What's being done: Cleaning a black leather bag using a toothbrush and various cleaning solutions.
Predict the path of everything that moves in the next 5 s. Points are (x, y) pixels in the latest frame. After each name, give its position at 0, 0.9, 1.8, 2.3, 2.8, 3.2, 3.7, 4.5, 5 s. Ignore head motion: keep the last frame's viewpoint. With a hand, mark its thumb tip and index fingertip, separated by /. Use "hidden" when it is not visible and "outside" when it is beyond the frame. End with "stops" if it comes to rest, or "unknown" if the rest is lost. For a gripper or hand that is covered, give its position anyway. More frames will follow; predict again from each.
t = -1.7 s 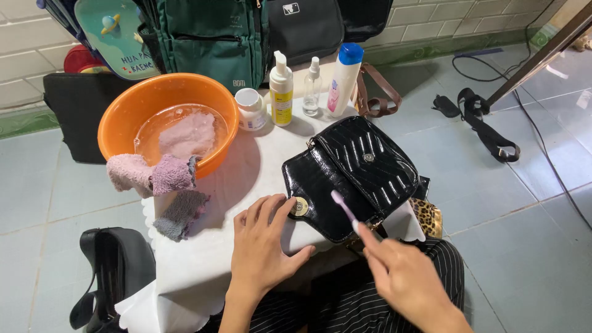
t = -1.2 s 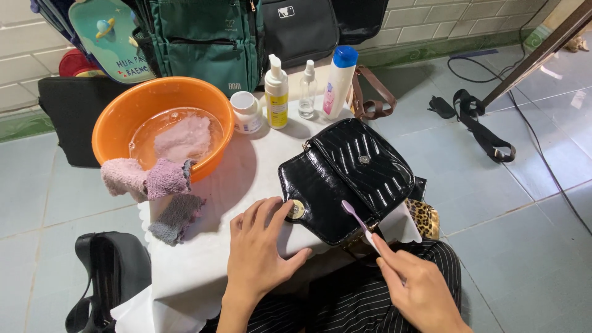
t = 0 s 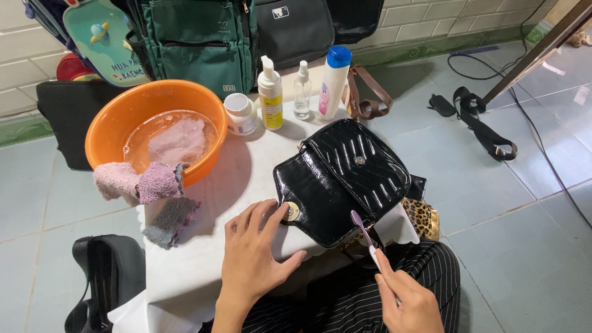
pink and white toothbrush: (371, 246) (326, 190) (321, 224) (332, 236) (324, 246) (363, 240) (370, 258) (387, 205) (368, 204)
left hand: (302, 252)/(286, 205) (304, 255)/(287, 206) (304, 255)/(286, 213) (303, 255)/(284, 216) (303, 254)/(285, 215) (303, 253)/(285, 216) (301, 254)/(285, 219) (363, 207)/(359, 207) (351, 206)/(351, 218)
right hand: (381, 283)/(379, 252) (338, 214)/(332, 194) (341, 250)/(329, 229) (351, 266)/(341, 240) (344, 274)/(328, 249) (377, 272)/(371, 247) (383, 287)/(378, 265) (405, 233)/(394, 208) (382, 233)/(372, 212)

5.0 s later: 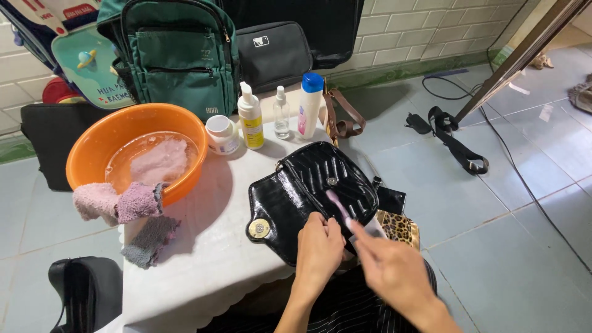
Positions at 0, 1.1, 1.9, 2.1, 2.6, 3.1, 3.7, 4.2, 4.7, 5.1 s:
pink and white toothbrush: (348, 219) (342, 212) (318, 208) (306, 213) (308, 201) (343, 204) (355, 227) (369, 230) (374, 253) (351, 271)
glossy black leather handbag: (314, 199) (298, 219) (302, 225) (301, 226) (301, 227) (301, 225) (302, 226) (299, 224) stops
left hand: (332, 221)/(332, 233) (316, 254)/(315, 262) (240, 243)/(236, 248) (241, 244)/(236, 251) (242, 246)/(237, 254) (240, 247)/(235, 250) (241, 248)/(235, 252) (258, 264)/(235, 263) (263, 274)/(239, 259) (265, 274)/(240, 261)
right hand: (362, 247)/(352, 227) (360, 235)/(350, 215) (338, 229)/(321, 209) (324, 239)/(312, 219) (324, 224)/(311, 204) (360, 226)/(351, 208) (374, 256)/(359, 235) (388, 259)/(376, 232) (396, 284)/(381, 258) (378, 294)/(366, 271)

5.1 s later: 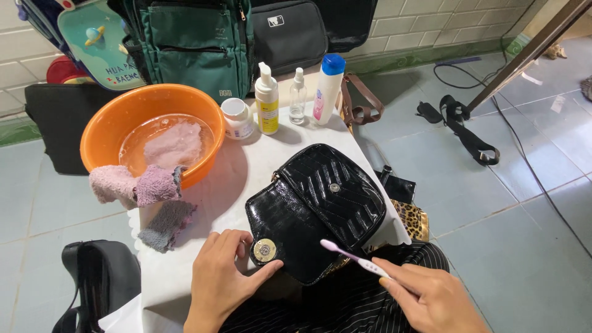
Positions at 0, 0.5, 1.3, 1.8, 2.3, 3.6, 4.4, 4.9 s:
pink and white toothbrush: (361, 261) (366, 202) (362, 195) (338, 202) (327, 206) (365, 201) (391, 227) (372, 221)
right hand: (388, 283)/(377, 261) (385, 228)/(375, 207) (377, 217)/(371, 200) (356, 225)/(346, 205) (343, 231)/(337, 206) (382, 225)/(373, 204) (411, 257)/(401, 232) (389, 248)/(379, 222)

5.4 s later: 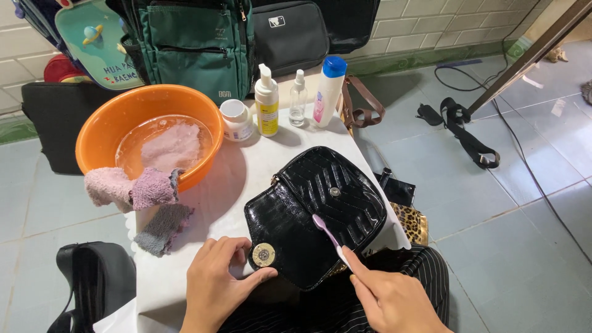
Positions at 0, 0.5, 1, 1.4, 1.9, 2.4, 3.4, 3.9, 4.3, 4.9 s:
pink and white toothbrush: (338, 248) (331, 219) (333, 196) (314, 200) (319, 187) (354, 187) (355, 251) (383, 252) (346, 282) (325, 307)
right hand: (359, 284)/(348, 249) (346, 250)/(340, 218) (345, 222)/(342, 196) (329, 226)/(324, 200) (333, 209)/(324, 186) (370, 210)/(363, 189) (378, 288)/(364, 253) (398, 289)/(391, 255) (366, 310)/(358, 284) (342, 329)/(333, 301)

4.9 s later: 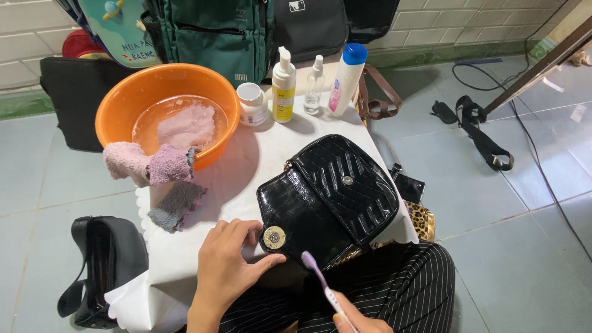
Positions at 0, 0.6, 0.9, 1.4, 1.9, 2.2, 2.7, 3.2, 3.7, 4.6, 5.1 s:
pink and white toothbrush: (327, 290) (301, 320) (314, 266) (297, 232) (285, 210) (356, 167) (341, 161) (327, 180) (339, 202) (354, 204) (389, 202)
left hand: (283, 257)/(261, 234) (272, 254)/(260, 232) (273, 251)/(260, 230) (269, 253)/(259, 230) (271, 255)/(259, 230) (272, 256)/(260, 231) (272, 253)/(259, 229) (270, 254)/(258, 231) stops
right hand: (343, 313)/(335, 285) (346, 304)/(341, 279) (330, 301)/(323, 267) (314, 266)/(307, 234) (296, 239)/(292, 209) (367, 194)/(363, 171) (352, 186)/(348, 167) (346, 201)/(334, 182) (358, 233)/(346, 208) (372, 232)/(359, 210) (404, 230)/(398, 202)

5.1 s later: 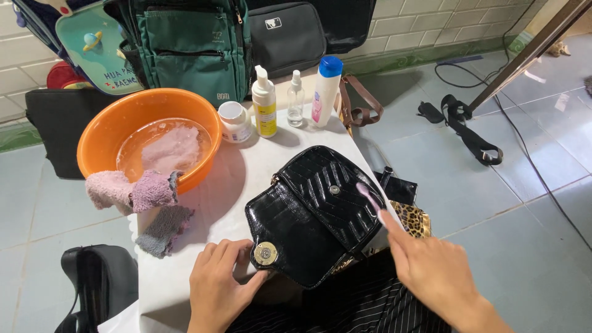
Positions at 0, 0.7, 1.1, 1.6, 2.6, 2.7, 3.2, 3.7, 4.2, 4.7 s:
pink and white toothbrush: (379, 212) (374, 258) (395, 238) (333, 209) (333, 186) (314, 203) (343, 202) (363, 189) (352, 234) (377, 247)
right hand: (396, 239)/(389, 210) (402, 288)/(379, 257) (419, 271)/(403, 241) (350, 238)/(341, 211) (343, 209)/(337, 184) (331, 231)/(320, 206) (357, 227)/(347, 200) (378, 215)/(370, 192) (375, 264)/(358, 239) (395, 279)/(381, 247)

